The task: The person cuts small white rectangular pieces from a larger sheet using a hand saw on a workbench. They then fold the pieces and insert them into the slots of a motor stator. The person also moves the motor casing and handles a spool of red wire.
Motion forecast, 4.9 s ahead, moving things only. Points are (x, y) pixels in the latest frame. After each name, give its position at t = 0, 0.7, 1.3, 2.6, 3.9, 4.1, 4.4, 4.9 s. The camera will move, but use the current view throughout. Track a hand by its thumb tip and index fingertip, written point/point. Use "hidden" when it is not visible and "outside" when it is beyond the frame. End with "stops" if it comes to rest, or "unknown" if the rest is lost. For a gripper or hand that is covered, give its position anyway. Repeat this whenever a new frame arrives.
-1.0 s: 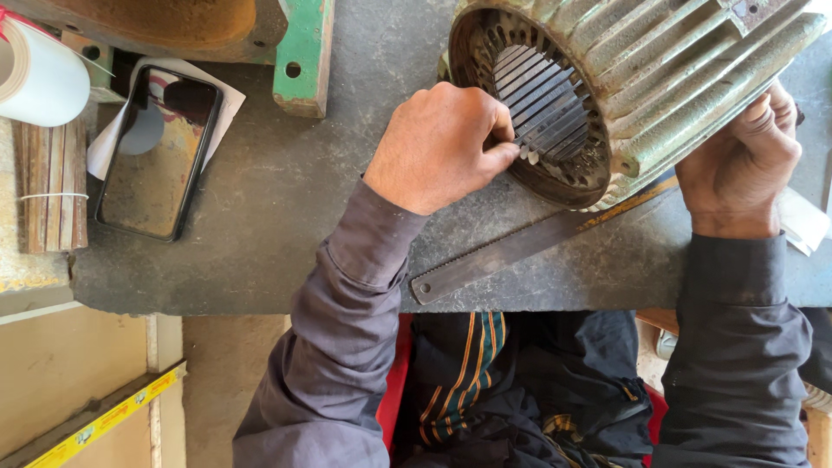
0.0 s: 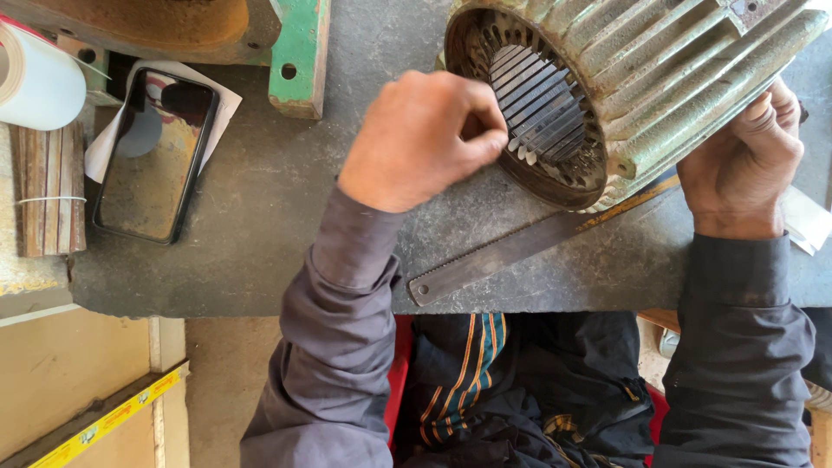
green finned motor stator casing: (628, 85) (630, 83) (629, 86) (624, 80) (618, 80) (619, 78) (619, 78) (610, 84)
left hand: (505, 130)/(499, 127) (494, 140)/(502, 130) (496, 152)/(499, 142) (499, 152)/(496, 136) (502, 150)/(493, 139) (503, 152)/(491, 141) (498, 149)/(490, 143) (500, 145)/(490, 147)
right hand: (749, 100)/(728, 92) (751, 103)/(731, 88) (749, 103)/(729, 92) (791, 87)/(696, 55) (743, 66)/(700, 47) (745, 68)/(700, 47) (744, 68)/(698, 45) (739, 71)/(693, 49)

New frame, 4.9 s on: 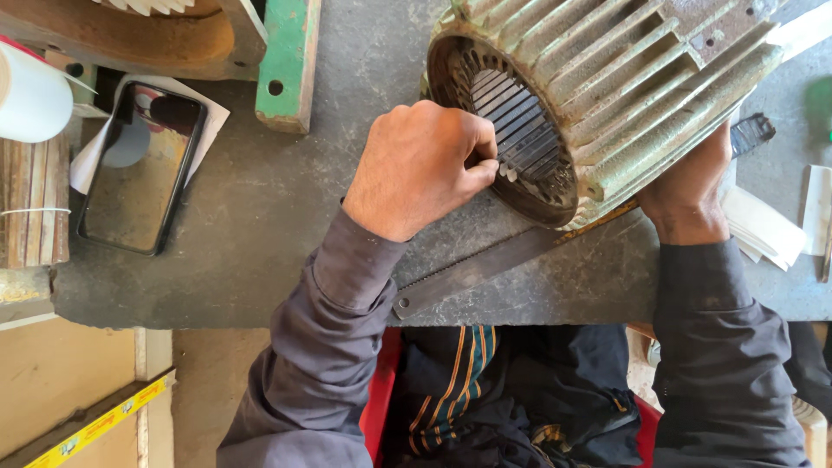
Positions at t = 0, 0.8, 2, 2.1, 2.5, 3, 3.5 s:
green finned motor stator casing: (598, 107) (580, 70) (579, 85) (578, 85) (586, 80) (590, 81) (587, 71)
left hand: (490, 160)/(481, 162) (484, 155)/(487, 143) (491, 142)/(476, 130) (493, 142)/(478, 132) (499, 134)/(467, 129) (505, 147)/(475, 126) (491, 62)/(477, 116)
right hand: (717, 98)/(674, 76) (757, 88)/(689, 56) (731, 98)/(683, 70) (733, 97)/(682, 69) (724, 87)/(680, 61) (714, 91)/(681, 67) (744, 95)/(684, 70)

